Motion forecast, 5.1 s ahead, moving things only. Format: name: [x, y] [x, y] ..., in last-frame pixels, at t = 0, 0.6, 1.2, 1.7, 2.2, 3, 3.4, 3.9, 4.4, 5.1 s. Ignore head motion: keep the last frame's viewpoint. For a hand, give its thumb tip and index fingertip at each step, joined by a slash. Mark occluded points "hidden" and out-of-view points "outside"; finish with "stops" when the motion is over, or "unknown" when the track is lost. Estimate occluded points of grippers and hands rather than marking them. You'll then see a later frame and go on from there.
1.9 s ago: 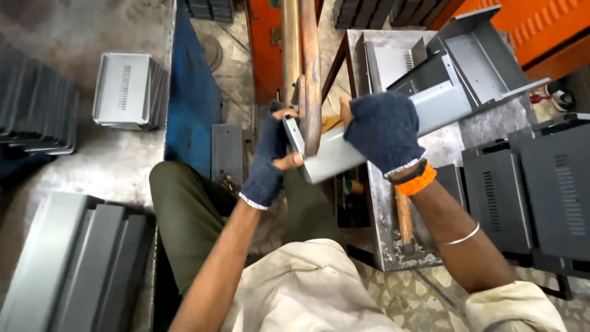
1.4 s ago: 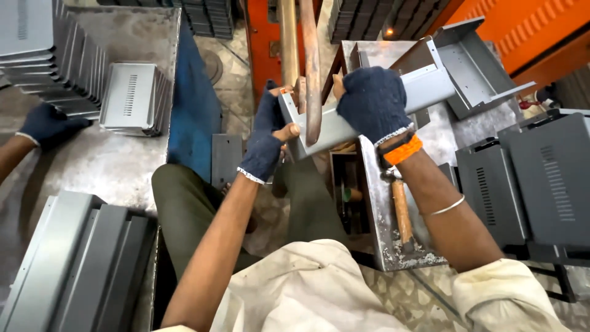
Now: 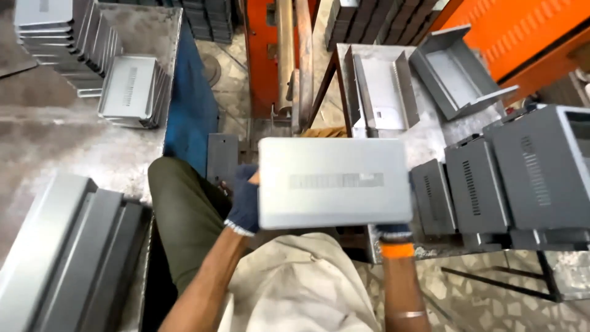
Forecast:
grey metal enclosure with vented ends: [334, 183] [353, 156] [347, 148] [271, 157] [229, 87] [226, 88] [224, 87] [234, 110] [231, 153] [238, 164]
ball-peen hammer with wooden handle: hidden [403, 216] [339, 232] [398, 189] [396, 192] [396, 192] [396, 192] [396, 192] [393, 195] [368, 219]
left hand: [249, 172]/[262, 179] [281, 156]/[292, 157] [290, 151]/[291, 167] [291, 127]/[280, 145] [264, 73]/[251, 75] [260, 66]/[247, 69] [257, 67]/[247, 75] [266, 88]/[251, 100] [255, 120]/[245, 139] [258, 129]/[249, 147]
right hand: [374, 174]/[373, 171] [408, 195]/[400, 201] [325, 227]/[343, 204] [390, 191]/[399, 175] [307, 129]/[318, 88] [297, 128]/[313, 90] [298, 130]/[314, 92] [313, 148]/[323, 104] [386, 194]/[400, 186] [361, 201]/[357, 205]

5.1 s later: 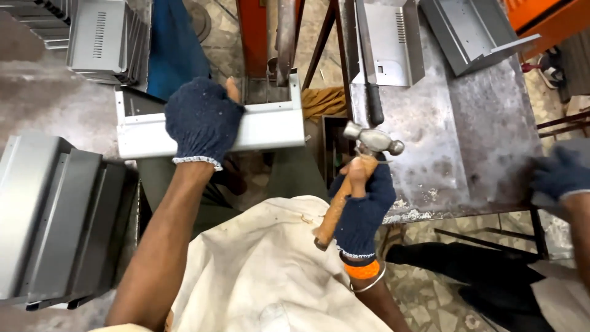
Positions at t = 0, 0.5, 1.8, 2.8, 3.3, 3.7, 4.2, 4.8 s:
grey metal enclosure with vented ends: [210, 124] [226, 122] [199, 54] [176, 5] outside [181, 8] [189, 1] [191, 12]
ball-peen hammer with wooden handle: [352, 184] [342, 184] [386, 156] stops
left hand: [231, 82]/[223, 104] [239, 83]/[229, 105] [247, 40]/[231, 58] [241, 5]/[227, 13] [239, 12]/[228, 14] [241, 4]/[229, 8] outside [253, 7]/[234, 24]
right hand: [345, 164]/[341, 169] [339, 160]/[338, 169] [287, 113]/[306, 45] [277, 76]/[294, 28] [282, 77]/[295, 31] [307, 59]/[304, 24] [327, 32]/[302, 23] [327, 53]/[311, 37]

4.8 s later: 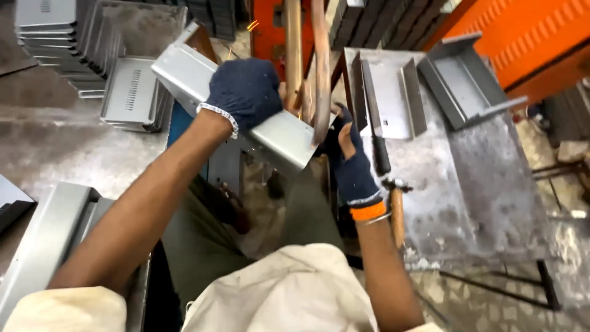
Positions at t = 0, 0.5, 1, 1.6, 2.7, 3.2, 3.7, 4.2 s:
grey metal enclosure with vented ends: [240, 103] [250, 182] [260, 187] [272, 191] [507, 234] [492, 219] [477, 215] [477, 215]
ball-peen hammer with wooden handle: [397, 212] [396, 210] [378, 251] [385, 216] [390, 221] stops
grey folded metal chassis with holes: [46, 240] [46, 240] [46, 240] [46, 240] [46, 240] [46, 240] [46, 240] [39, 254]
left hand: [285, 91]/[266, 101] [274, 145]/[262, 163] [276, 153]/[265, 167] [289, 155]/[277, 172] [455, 257]/[455, 246] [428, 251]/[422, 242] [292, 196]/[282, 202] [84, 246]/[24, 230]
right hand: [348, 129]/[331, 112] [390, 204]/[399, 195] [381, 219]/[372, 228] [375, 214]/[385, 201] [441, 222]/[461, 222] [436, 217]/[451, 207] [325, 203]/[328, 200] [202, 211]/[203, 203]

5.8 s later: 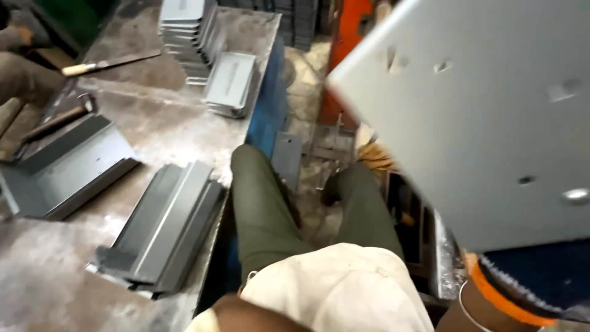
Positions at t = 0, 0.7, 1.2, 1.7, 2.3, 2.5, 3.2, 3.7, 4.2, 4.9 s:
grey folded metal chassis with holes: [479, 120] [464, 103] [445, 91] [462, 107] [486, 131] [486, 135] [470, 135] [488, 126] [516, 88] [491, 80]
small grey vented metal panel: [230, 80] [230, 80] [230, 81] [287, 142] [304, 151] [328, 162] [355, 149] [366, 127] [378, 104] [382, 101]
left hand: [427, 315]/[430, 303] [283, 124]/[276, 119] [246, 89]/[240, 84] [281, 145]/[298, 147] [301, 159]/[333, 151] [318, 165]/[342, 168] [358, 146]/[360, 144] [389, 211]/[355, 136] [402, 170]/[371, 100] [410, 159]/[377, 101]
right hand: [527, 205]/[530, 204] [469, 154]/[453, 136] [464, 128]/[451, 136] [454, 137]/[447, 144] [432, 180]/[433, 160] [430, 183]/[434, 167] [427, 187]/[422, 173] [443, 180]/[427, 161] [452, 133]/[443, 127] [437, 141]/[431, 125]

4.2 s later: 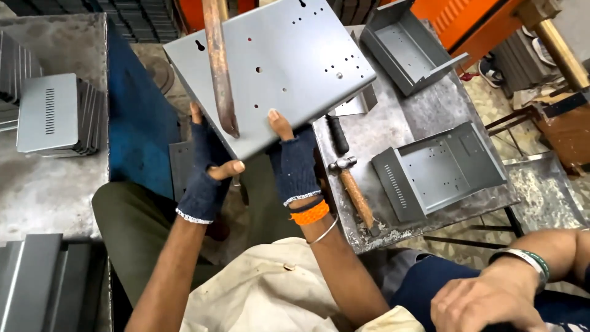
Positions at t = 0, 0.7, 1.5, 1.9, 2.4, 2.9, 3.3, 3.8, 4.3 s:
grey folded metal chassis with holes: [270, 74] [268, 68] [270, 77] [270, 75] [268, 66] [267, 60] [269, 58] [265, 58] [273, 61]
small grey vented metal panel: [197, 106] [200, 98] [199, 118] [198, 114] [195, 99] [196, 90] [196, 87] [190, 90] [199, 91]
left hand: [248, 168]/[192, 102] [251, 155]/[202, 100] [247, 180]/[188, 112] [250, 171]/[191, 112] [250, 162]/[191, 96] [247, 151]/[189, 89] [251, 150]/[192, 87] [247, 154]/[191, 91] [245, 154]/[196, 89]
right hand: [274, 120]/[269, 113] [279, 125]/[269, 109] [283, 124]/[265, 114] [280, 126]/[271, 120] [278, 114]/[269, 102] [277, 122]/[269, 105] [279, 114]/[270, 100] [272, 105]/[265, 100] [275, 109]/[270, 101]

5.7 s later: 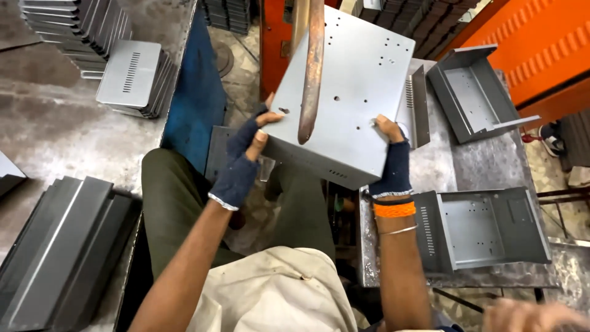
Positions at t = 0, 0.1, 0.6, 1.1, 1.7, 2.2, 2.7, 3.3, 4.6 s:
grey folded metal chassis with holes: [341, 95] [344, 96] [351, 97] [355, 98] [358, 91] [353, 89] [317, 81] [277, 71] [363, 129]
small grey vented metal panel: [321, 166] [322, 167] [325, 167] [325, 168] [345, 167] [344, 166] [298, 161] [253, 150] [284, 144]
left hand: [265, 132]/[281, 117] [270, 133]/[286, 120] [274, 130]/[288, 122] [276, 124]/[290, 118] [316, 156]/[299, 114] [302, 160]/[284, 113] [268, 152]/[247, 114] [220, 131]/[208, 101] [295, 151]/[280, 104]
right hand: [383, 125]/[375, 120] [386, 126]/[377, 121] [391, 131]/[384, 122] [385, 134]/[380, 126] [395, 119]/[385, 115] [397, 124]/[390, 119] [362, 115]/[354, 112] [324, 107]/[319, 97] [330, 102]/[338, 117]

